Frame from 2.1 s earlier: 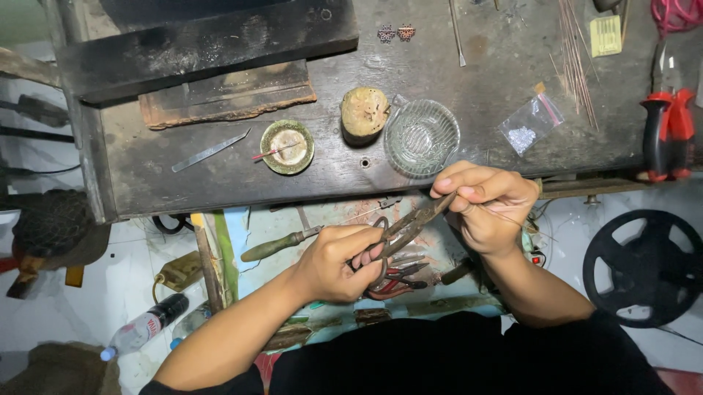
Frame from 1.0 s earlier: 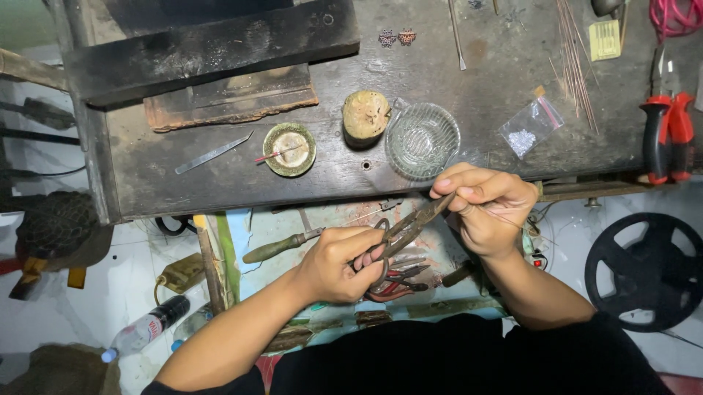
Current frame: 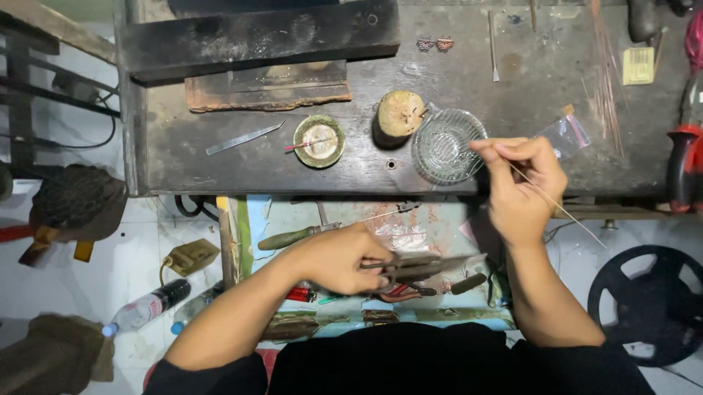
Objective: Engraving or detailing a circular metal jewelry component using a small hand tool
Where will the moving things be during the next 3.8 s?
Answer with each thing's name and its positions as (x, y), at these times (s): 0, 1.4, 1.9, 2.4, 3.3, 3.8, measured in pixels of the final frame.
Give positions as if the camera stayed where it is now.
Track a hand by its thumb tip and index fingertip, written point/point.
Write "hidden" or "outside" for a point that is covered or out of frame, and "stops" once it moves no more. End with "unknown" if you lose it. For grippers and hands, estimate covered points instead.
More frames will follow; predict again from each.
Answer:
metal shears with loop handles: (423, 266) (401, 262) stops
thin metal wire: (549, 199) (434, 246) (422, 236) hidden hidden hidden
left hand: (386, 279)/(385, 280) (396, 252)/(401, 240) (390, 248)/(395, 233) (367, 275)/(358, 172) (216, 187)/(134, 148) (200, 187)/(119, 155)
right hand: (483, 144)/(501, 158) (563, 68)/(565, 81) unknown

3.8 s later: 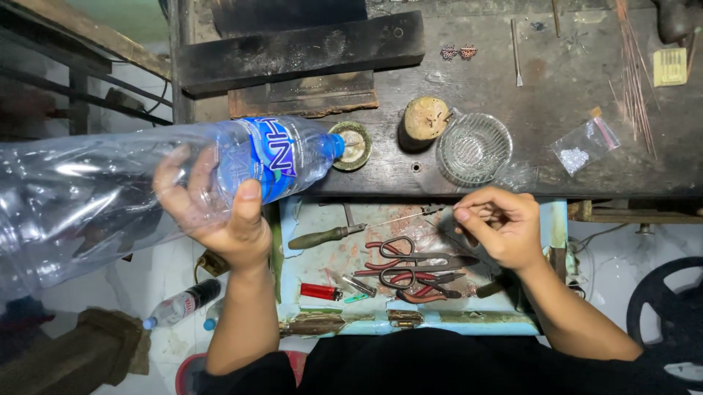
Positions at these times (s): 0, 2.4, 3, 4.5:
small green ceramic cup: (351, 146) (343, 145) (369, 156) (375, 132)
thin red-tipped stick: (335, 149) (335, 149) (359, 158) hidden
left hand: (250, 184)/(186, 156) (355, 165)/(332, 129) (341, 162)/(344, 159) (392, 145)/(351, 114)

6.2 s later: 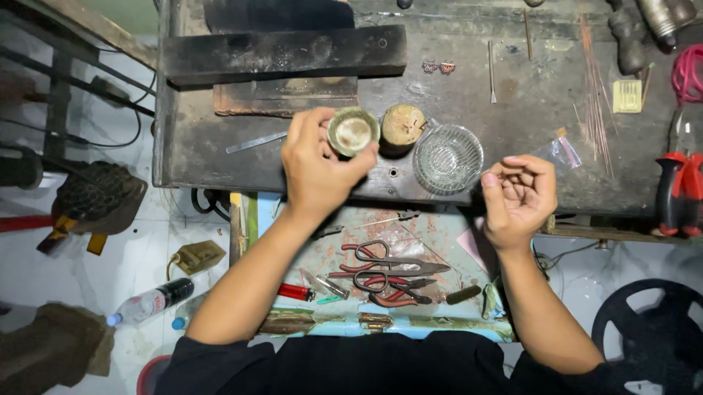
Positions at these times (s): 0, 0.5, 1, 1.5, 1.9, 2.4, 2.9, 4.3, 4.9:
small green ceramic cup: (353, 132) (353, 134) (354, 136) (354, 136) (354, 132) (354, 138) (356, 152) (354, 176) (352, 179)
left hand: (375, 148)/(334, 117) (372, 146)/(331, 116) (372, 147)/(334, 117) (372, 147)/(333, 116) (373, 146)/(333, 114) (373, 148)/(335, 115) (374, 167)/(338, 132) (369, 192)/(343, 157) (370, 193)/(340, 157)

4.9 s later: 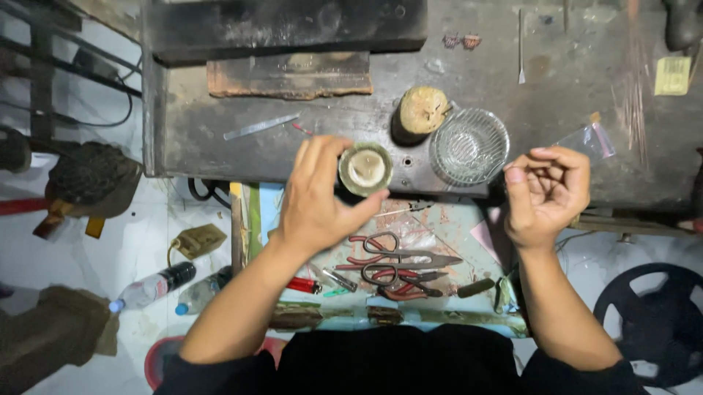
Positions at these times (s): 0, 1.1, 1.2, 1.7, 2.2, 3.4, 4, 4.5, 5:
small green ceramic cup: (366, 169) (363, 163) (363, 163) (375, 170) (400, 169) stops
thin red-tipped stick: (302, 129) (312, 137) (315, 139) (330, 134) (361, 152) (352, 155) stops
long black rectangular block: (287, 26) (287, 26) (287, 26) (287, 26) (287, 26) (287, 26) (287, 26) (287, 26) (293, 40)
left hand: (386, 185)/(353, 144) (299, 130)/(299, 133) (299, 130)/(297, 136) (314, 135)/(318, 135) (348, 155)/(353, 152) (204, 83)/(166, 65) (228, 84)/(194, 68) (225, 99)/(190, 82) (176, 73)/(124, 50)
right hand: (520, 163)/(542, 154) (411, 220)/(425, 200) (381, 218)/(400, 181) (364, 194)/(402, 153) (378, 199)/(431, 164) (472, 34)/(480, 3) outside outside (442, 65)/(435, 6)

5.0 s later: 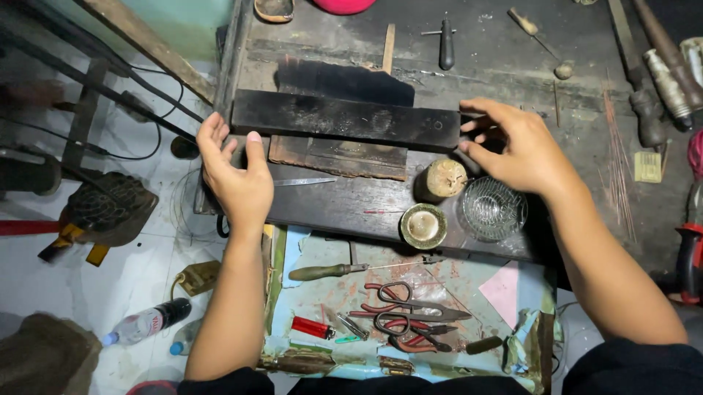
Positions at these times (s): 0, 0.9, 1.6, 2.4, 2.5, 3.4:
long black rectangular block: (346, 120) (406, 134) (407, 137) (411, 139) (412, 136) (418, 139)
left hand: (251, 138)/(217, 118) (298, 153)/(274, 121) (302, 149)/(279, 117) (299, 152)/(274, 121) (304, 149)/(279, 117) (313, 160)/(292, 127)
right hand: (466, 149)/(461, 106) (509, 169)/(534, 117) (511, 180)/(537, 129) (520, 174)/(549, 125) (518, 173)/(548, 124) (520, 175)/(554, 126)

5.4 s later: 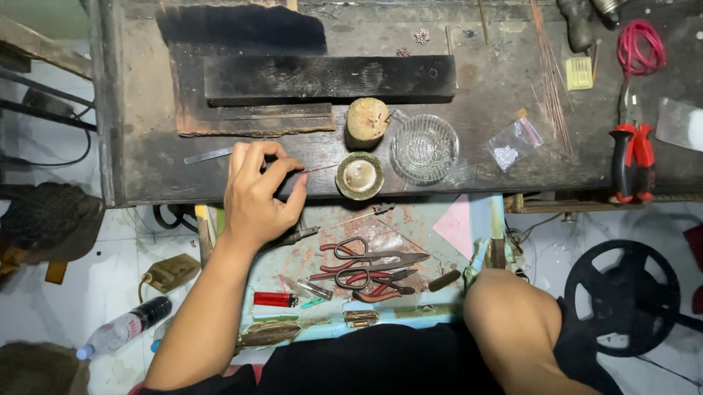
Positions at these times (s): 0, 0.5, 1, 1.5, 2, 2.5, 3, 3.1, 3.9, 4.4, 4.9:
steel tweezers: (213, 155) (223, 156) (232, 157) (259, 168) (241, 189) (283, 188) (301, 186) (305, 185) (305, 183) (267, 178) (165, 87)
round ribbed glass dish: (424, 148) (424, 148) (424, 148) (425, 160) (384, 184) (386, 190) (385, 194) (384, 194) (381, 194) (383, 193) (387, 192)
left hand: (303, 175)/(299, 170) (256, 157)/(260, 152) (226, 161)/(229, 158) (271, 169)/(285, 146) (295, 191)/(288, 188) (323, 196)/(320, 197) (337, 190)/(332, 195) (337, 188)/(333, 195) (338, 187)/(337, 191) (310, 178)/(312, 185) (206, 86)/(210, 93)

